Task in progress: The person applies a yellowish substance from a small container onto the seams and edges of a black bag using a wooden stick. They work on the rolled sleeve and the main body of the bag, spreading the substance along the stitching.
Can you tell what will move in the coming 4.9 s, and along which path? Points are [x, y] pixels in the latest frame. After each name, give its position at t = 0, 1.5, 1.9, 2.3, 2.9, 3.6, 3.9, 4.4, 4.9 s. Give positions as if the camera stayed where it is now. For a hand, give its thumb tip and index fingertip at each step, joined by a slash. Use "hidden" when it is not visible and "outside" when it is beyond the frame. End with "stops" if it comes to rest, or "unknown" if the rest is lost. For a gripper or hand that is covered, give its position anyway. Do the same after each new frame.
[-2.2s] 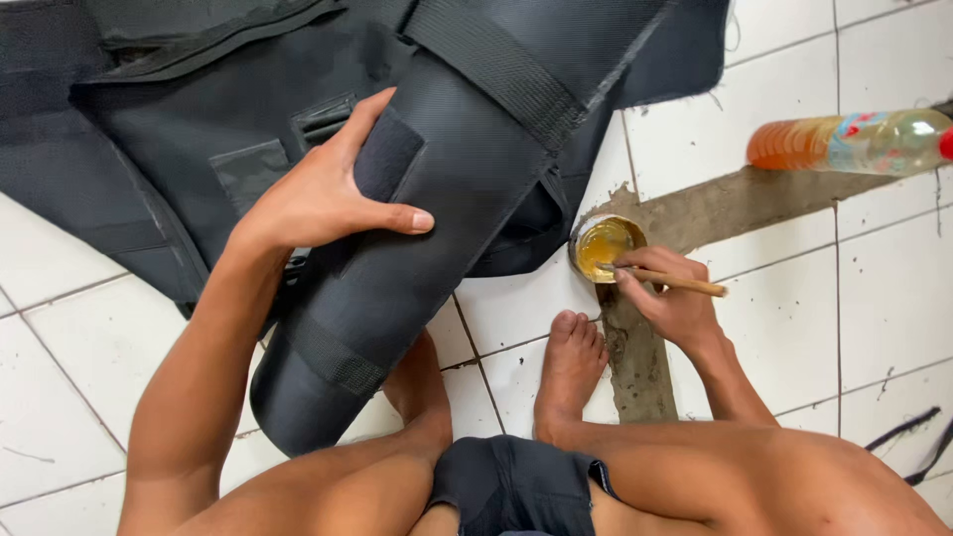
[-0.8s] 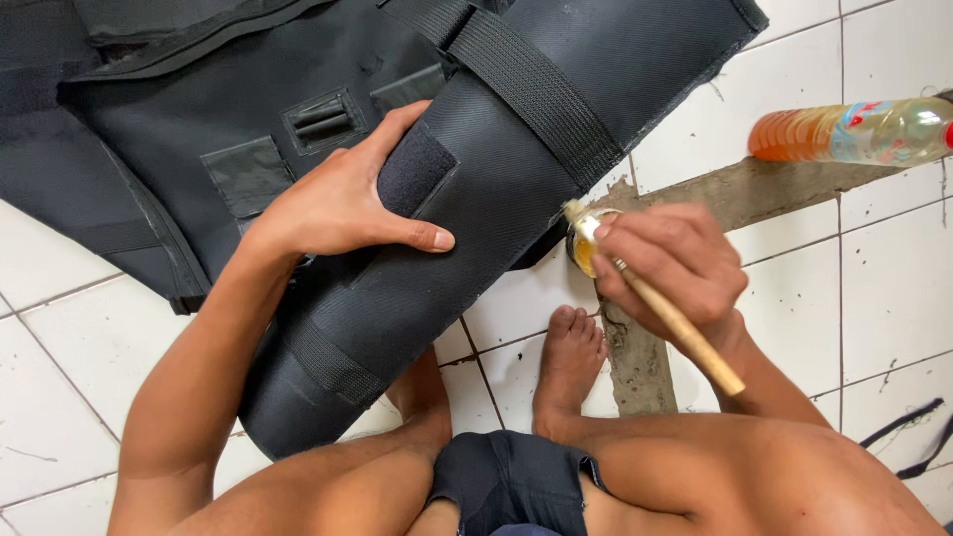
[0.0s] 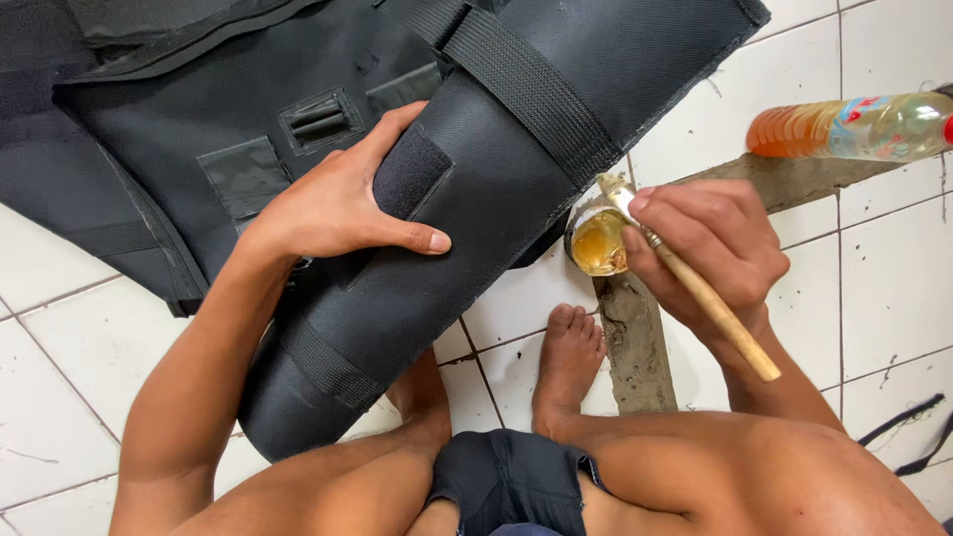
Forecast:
black rolled fabric sleeve with straps: [476, 201] [474, 201] [475, 200] [449, 192] [419, 172] [461, 178] [469, 179] stops
wooden-handled glue brush: [688, 277] [645, 310] [711, 279] [724, 224] [668, 252] [671, 312] [638, 310] [611, 321] [687, 282]
left hand: [445, 253]/[436, 114] [442, 253]/[434, 119] [443, 254]/[436, 121] [432, 228]/[408, 95] [408, 206]/[384, 77] [445, 214]/[428, 70] [454, 219]/[437, 76] stops
right hand: [633, 225]/[634, 216] [580, 271]/[582, 260] [645, 232]/[656, 223] [661, 204]/[663, 195] [623, 268]/[623, 263] [599, 279]/[611, 263] [574, 274]/[577, 263] [550, 289]/[549, 277] [628, 230]/[638, 223]

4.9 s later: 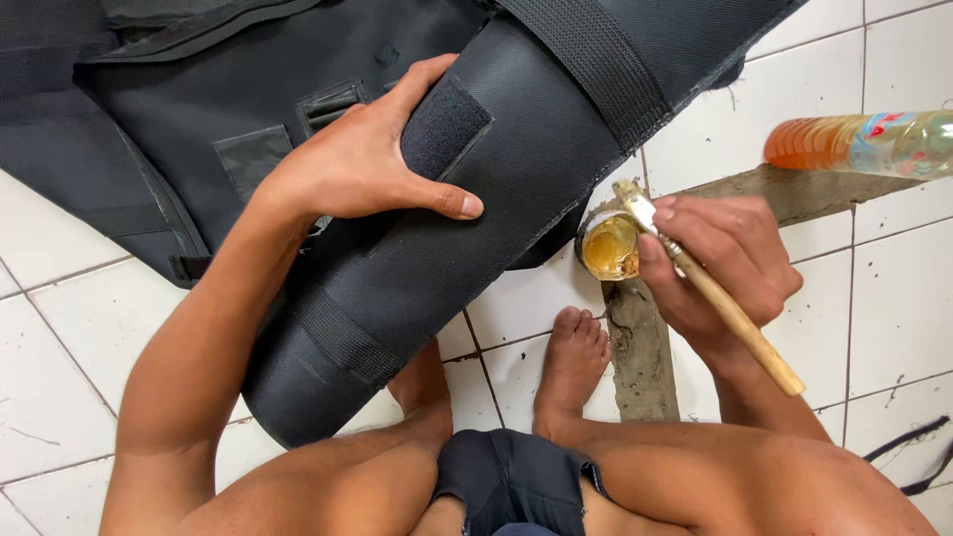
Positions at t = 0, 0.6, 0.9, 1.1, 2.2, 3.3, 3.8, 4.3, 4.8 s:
black rolled fabric sleeve with straps: [494, 176] [498, 177] [499, 177] [495, 177] [468, 111] [437, 114] [446, 129] [459, 134] [495, 123]
wooden-handled glue brush: [707, 289] [649, 310] [615, 336] [635, 324] [588, 249] [672, 263] [642, 289] [701, 248] [753, 274]
left hand: [474, 217]/[464, 70] [479, 216]/[468, 71] [479, 218]/[466, 73] [474, 216]/[464, 68] [456, 59]/outside [466, 277]/[349, 133] [412, 294]/[333, 120] [399, 307]/[357, 131] [417, 301]/[392, 118]
right hand: [649, 233]/[660, 227] [589, 269]/[597, 262] [554, 302]/[556, 289] [576, 280]/[579, 272] [517, 304]/[584, 232] [644, 284]/[664, 228] [624, 285]/[618, 273] [669, 260]/[647, 262] [700, 302]/[684, 275]

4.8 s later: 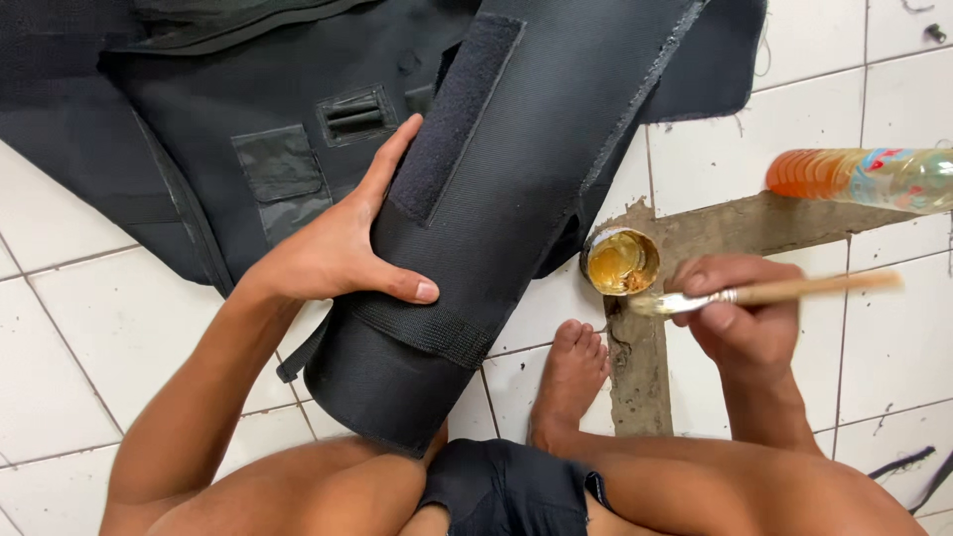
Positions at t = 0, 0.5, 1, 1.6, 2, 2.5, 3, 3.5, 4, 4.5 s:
black rolled fabric sleeve with straps: [521, 134] [548, 147] [549, 150] [545, 152] [547, 150] [551, 152] [518, 135] [438, 93] [484, 94] [537, 123]
wooden-handled glue brush: [762, 293] [721, 347] [740, 304] [675, 363] [668, 375] [757, 289] [712, 341] [663, 280] [725, 275] [702, 368]
left hand: [435, 302]/[420, 124] [442, 317]/[437, 135] [445, 317]/[441, 139] [440, 318]/[440, 141] [441, 319]/[443, 145] [445, 319]/[446, 143] [440, 290]/[422, 119] [422, 223]/[352, 67] [449, 233]/[395, 75] [476, 267]/[442, 102]
right hand: [710, 318]/[694, 291] [627, 309]/[637, 290] [655, 260]/[665, 249] [585, 331]/[585, 317] [587, 358]/[577, 340] [675, 238]/[688, 229] [622, 336]/[612, 331] [629, 287]/[627, 275] [688, 303]/[667, 294] [600, 336]/[606, 315]

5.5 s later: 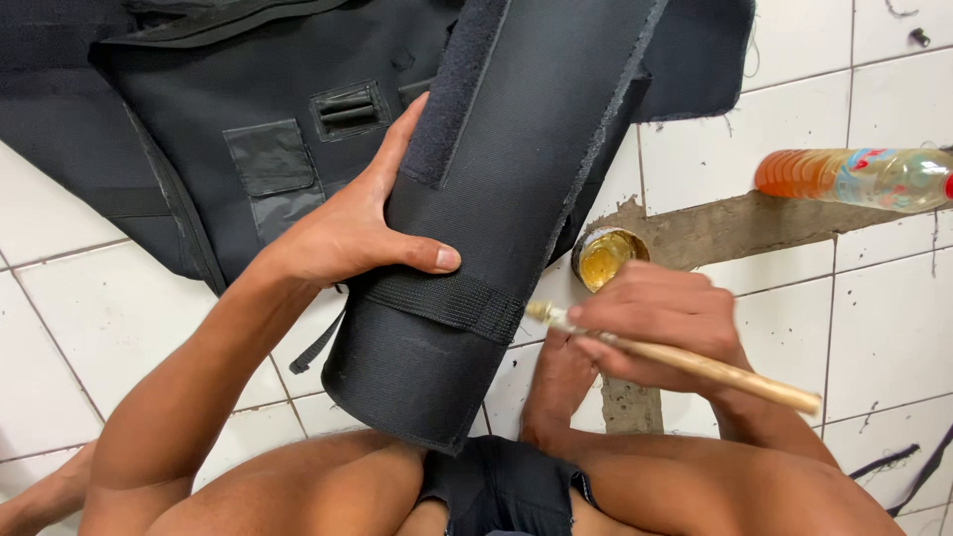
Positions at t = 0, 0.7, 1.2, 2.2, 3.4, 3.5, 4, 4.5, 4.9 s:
black rolled fabric sleeve with straps: [521, 127] [478, 105] [508, 108] [529, 131] [538, 137] [539, 137] [542, 143] [534, 138] [515, 124]
wooden-handled glue brush: [672, 356] [650, 285] [730, 298] [698, 362] [704, 377] [701, 355] [733, 303] [706, 341] [685, 373]
left hand: [454, 267]/[430, 102] [443, 233]/[390, 74] [463, 233]/[415, 68] [473, 256]/[441, 88] [474, 271]/[447, 101] [472, 271]/[449, 102] [472, 277]/[454, 109] [472, 262]/[447, 100] [468, 244]/[443, 85]
right hand: [570, 344]/[572, 331] [621, 289]/[616, 271] [687, 335]/[662, 317] [601, 322]/[608, 314] [602, 342]/[611, 329] [603, 317]/[610, 312] [642, 265]/[655, 253] [608, 318]/[615, 311] [582, 358]/[584, 344]

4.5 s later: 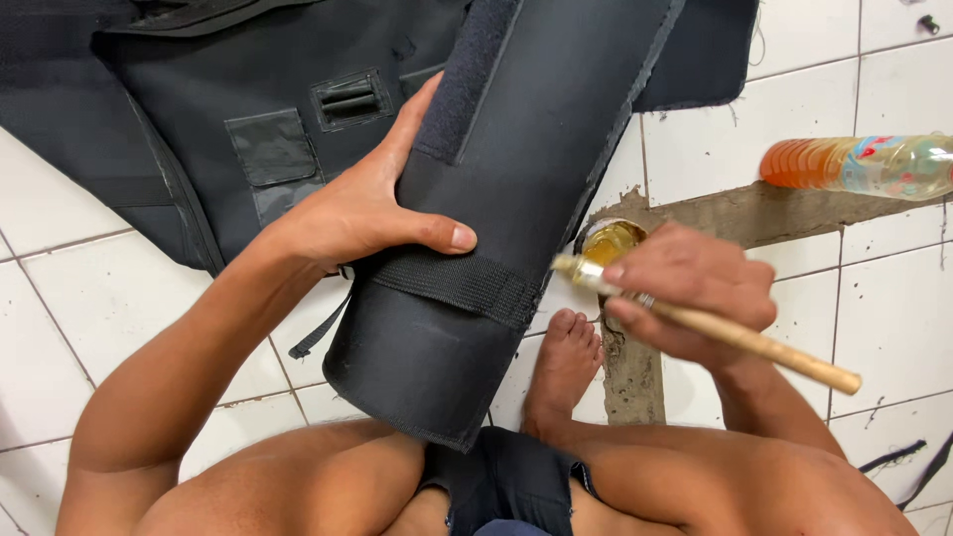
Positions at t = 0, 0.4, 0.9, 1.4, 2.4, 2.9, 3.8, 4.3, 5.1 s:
black rolled fabric sleeve with straps: [533, 119] [514, 105] [495, 98] [474, 86] [490, 81] [480, 77] [466, 84] [459, 81] [494, 73]
wooden-handled glue brush: [706, 323] [684, 354] [737, 285] [652, 281] [653, 341] [623, 379] [711, 254] [679, 263] [700, 380]
left hand: [470, 244]/[447, 83] [466, 225]/[442, 67] [453, 212]/[417, 68] [441, 207]/[396, 57] [453, 198]/[407, 48] [446, 187]/[403, 42] [432, 190]/[394, 47] [428, 198]/[380, 42] [454, 197]/[410, 39]
right hand: [607, 301]/[614, 294] [581, 340]/[583, 326] [646, 272]/[639, 270] [617, 286]/[611, 278] [560, 327]/[568, 314] [536, 381]/[533, 367] [641, 242]/[636, 239] [635, 264]/[633, 260] [591, 366]/[592, 345]

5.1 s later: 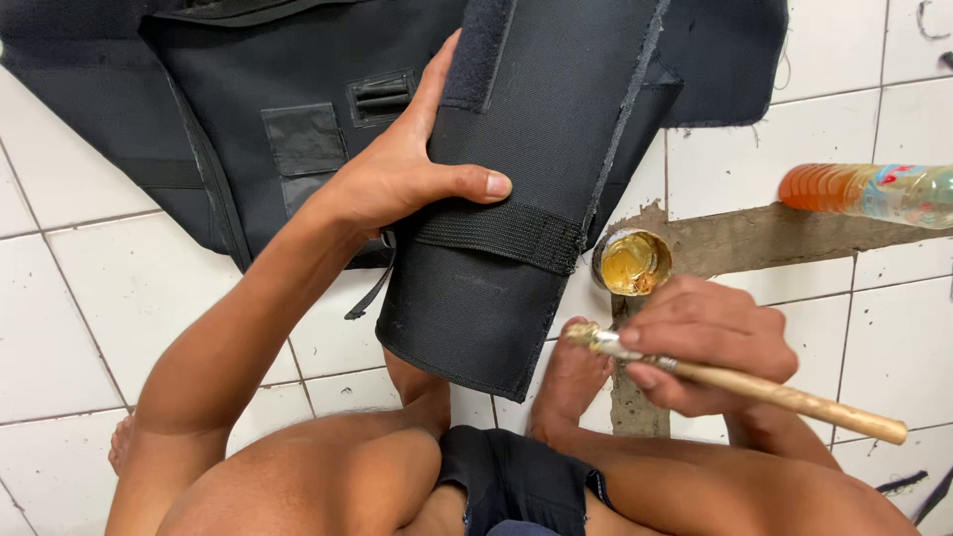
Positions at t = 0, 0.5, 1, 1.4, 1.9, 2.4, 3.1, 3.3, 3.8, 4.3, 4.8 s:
black rolled fabric sleeve with straps: [548, 74] [544, 61] [535, 52] [534, 53] [533, 55] [539, 58] [562, 76] [560, 78] [566, 89] [569, 99] [577, 114]
wooden-handled glue brush: [736, 383] [689, 420] [686, 424] [685, 415] [699, 405] [692, 400] [724, 349] [717, 361] [721, 365] [730, 335] [786, 280]
left hand: [501, 191]/[465, 38] [500, 167]/[465, 22] [494, 153]/[458, 15] [496, 153]/[459, 17] [493, 158]/[459, 17] [493, 168]/[459, 28] [503, 196]/[471, 41] [500, 199]/[475, 42] [504, 216]/[472, 44] [500, 228]/[474, 54] [502, 245]/[482, 74]
right hand: [625, 364]/[627, 344] [579, 410]/[575, 389] [583, 419]/[578, 400] [575, 400]/[575, 384] [592, 379]/[589, 368] [581, 377]/[581, 362] [626, 313]/[637, 297] [616, 330]/[624, 318] [613, 335]/[623, 325] [632, 301]/[640, 288] [695, 239]/[707, 221]

